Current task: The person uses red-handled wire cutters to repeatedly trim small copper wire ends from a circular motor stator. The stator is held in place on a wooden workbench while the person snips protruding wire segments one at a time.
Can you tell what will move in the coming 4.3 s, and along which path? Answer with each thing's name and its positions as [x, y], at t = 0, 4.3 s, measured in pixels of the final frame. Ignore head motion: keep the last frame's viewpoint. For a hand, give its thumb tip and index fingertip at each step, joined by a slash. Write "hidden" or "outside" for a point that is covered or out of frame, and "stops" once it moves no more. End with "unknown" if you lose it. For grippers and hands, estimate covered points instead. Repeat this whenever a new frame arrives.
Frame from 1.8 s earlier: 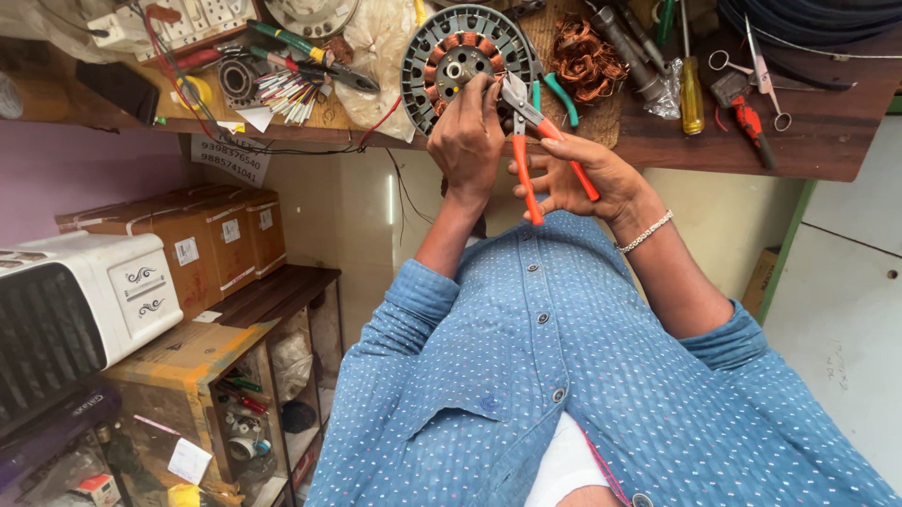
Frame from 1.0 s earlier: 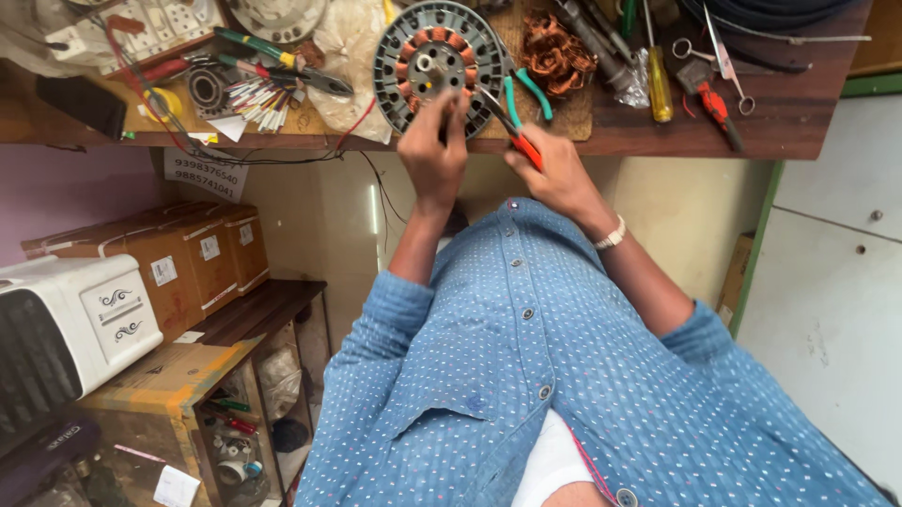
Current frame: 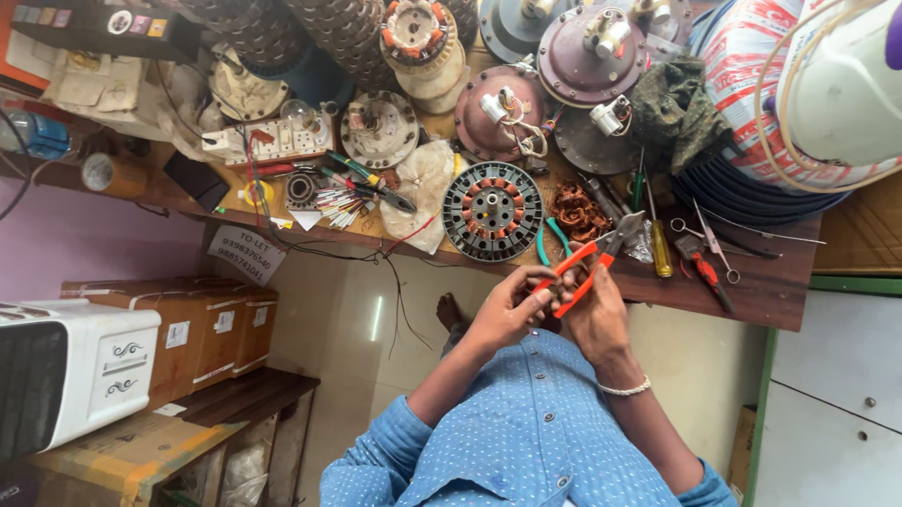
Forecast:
red-handled wire cutters: [598, 251] [493, 241]
left hand: [550, 291]/[554, 268] [442, 250]/[432, 264]
right hand: [604, 263]/[572, 246] [519, 245]/[511, 236]

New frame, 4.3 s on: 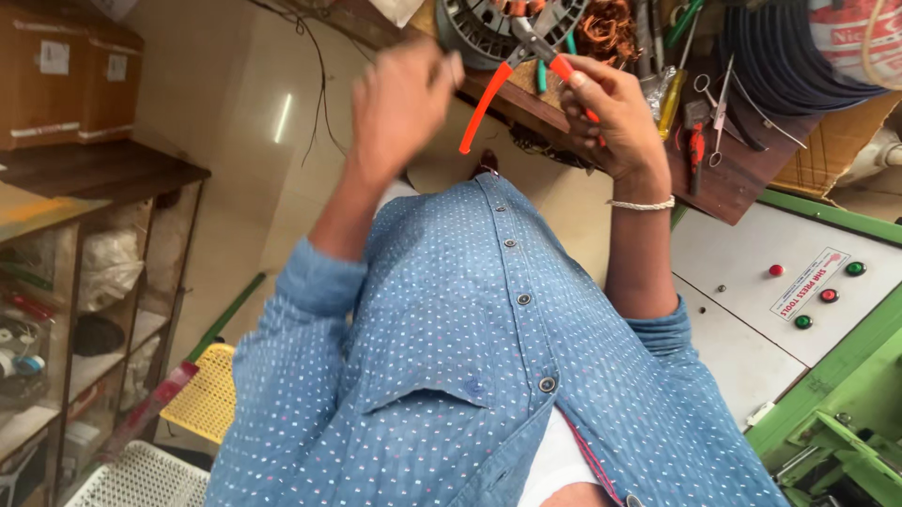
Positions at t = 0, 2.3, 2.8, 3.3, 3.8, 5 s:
red-handled wire cutters: [533, 59] [630, 117] [603, 130] [560, 86] [538, 75] [528, 49]
right hand: [573, 77]/[556, 59] [588, 119]/[571, 92] [576, 151]/[578, 99] [593, 124]/[592, 88] [569, 102]/[561, 68] [563, 74]/[553, 41]

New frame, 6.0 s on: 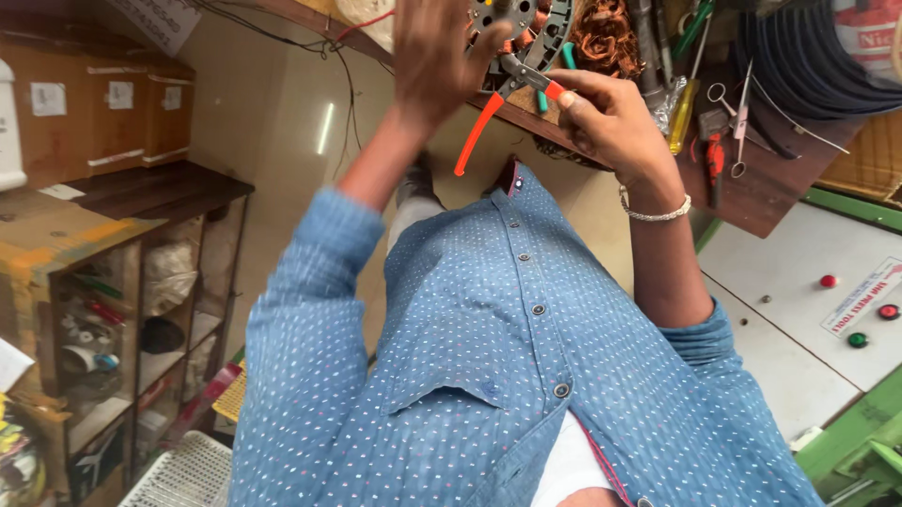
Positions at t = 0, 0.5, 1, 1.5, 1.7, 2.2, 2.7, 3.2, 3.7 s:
red-handled wire cutters: [521, 85] [526, 65] [530, 90] [503, 108] [499, 106] [520, 112] [611, 108] [587, 138] [620, 129]
right hand: [564, 98]/[549, 81] [551, 88]/[546, 60] [531, 115]/[502, 135] [491, 146]/[475, 143] [484, 151]/[472, 147] [500, 149]/[496, 145] [581, 120]/[563, 112] [576, 154]/[571, 146] [637, 174]/[647, 135]

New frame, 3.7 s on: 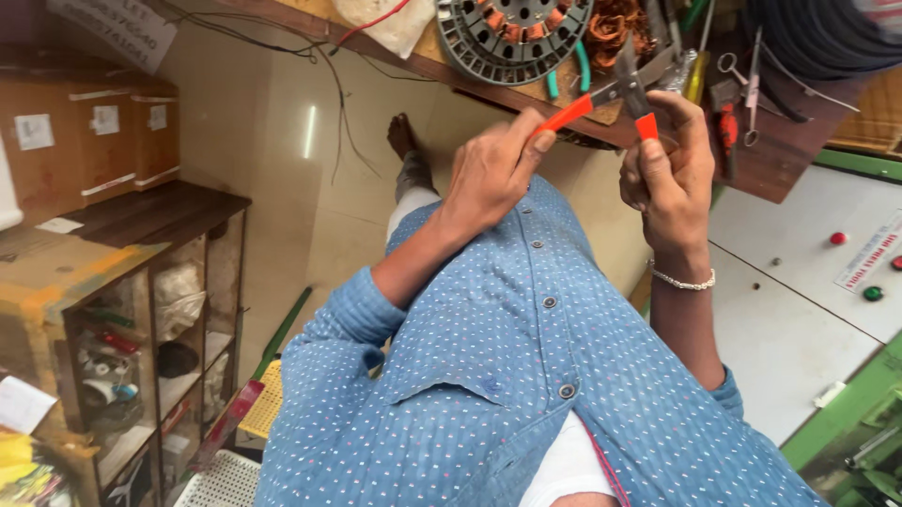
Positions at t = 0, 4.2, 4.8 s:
red-handled wire cutters: [620, 101] [506, 92] [527, 74]
left hand: [546, 146]/[533, 151] [478, 27]/[456, 17] [523, 185]/[501, 156]
right hand: [643, 144]/[647, 104] [543, 102]/[524, 76] [549, 106]/[541, 63]

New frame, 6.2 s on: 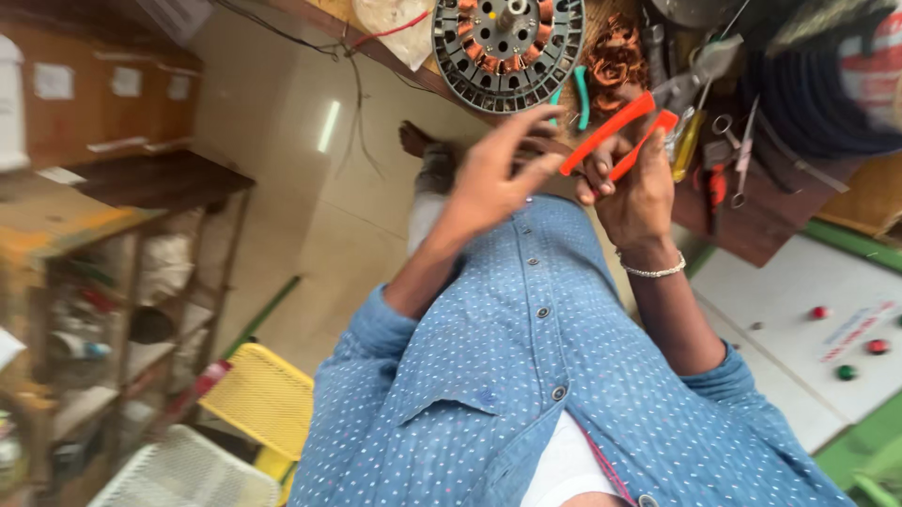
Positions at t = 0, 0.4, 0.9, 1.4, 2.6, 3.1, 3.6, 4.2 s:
red-handled wire cutters: [657, 110] [611, 121] [588, 124] [537, 102] [535, 94] [531, 93] stops
circular motor stator with copper coils: [507, 38] [507, 38] [507, 38] [512, 29] [526, 41] [513, 31] [523, 37] [509, 39]
left hand: [554, 157]/[553, 110] [579, 143]/[583, 168] [529, 75]/[501, 21] outside [554, 19]/[547, 30] outside/[546, 8] outside/[561, 7] [474, 174]/[469, 157]
right hand: [663, 129]/[609, 135] [621, 148]/[599, 128] [622, 168]/[618, 123] [574, 130]/[561, 96] [571, 115]/[559, 87] [569, 119]/[557, 90] [562, 121]/[554, 91] [560, 127]/[553, 98]

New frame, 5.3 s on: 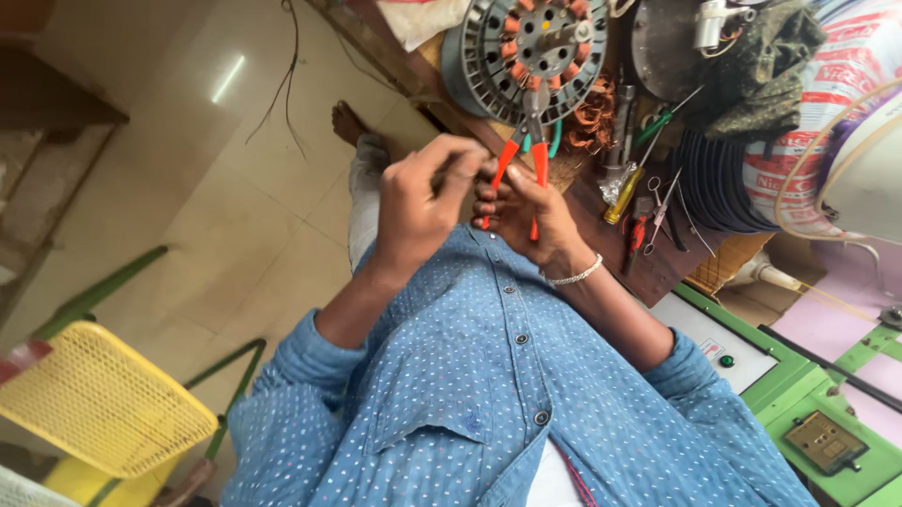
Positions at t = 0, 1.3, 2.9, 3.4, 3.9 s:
red-handled wire cutters: [527, 141] [622, 191] [535, 109] [530, 104] [533, 112]
circular motor stator with copper coils: [534, 49] [534, 49] hidden [499, 57] [535, 44]
left hand: [476, 154]/[479, 157] [577, 197]/[572, 223] unknown
right hand: [517, 169]/[492, 171] [621, 206]/[611, 188] [563, 128]/[561, 100] [552, 128]/[550, 97] [568, 140]/[546, 104]

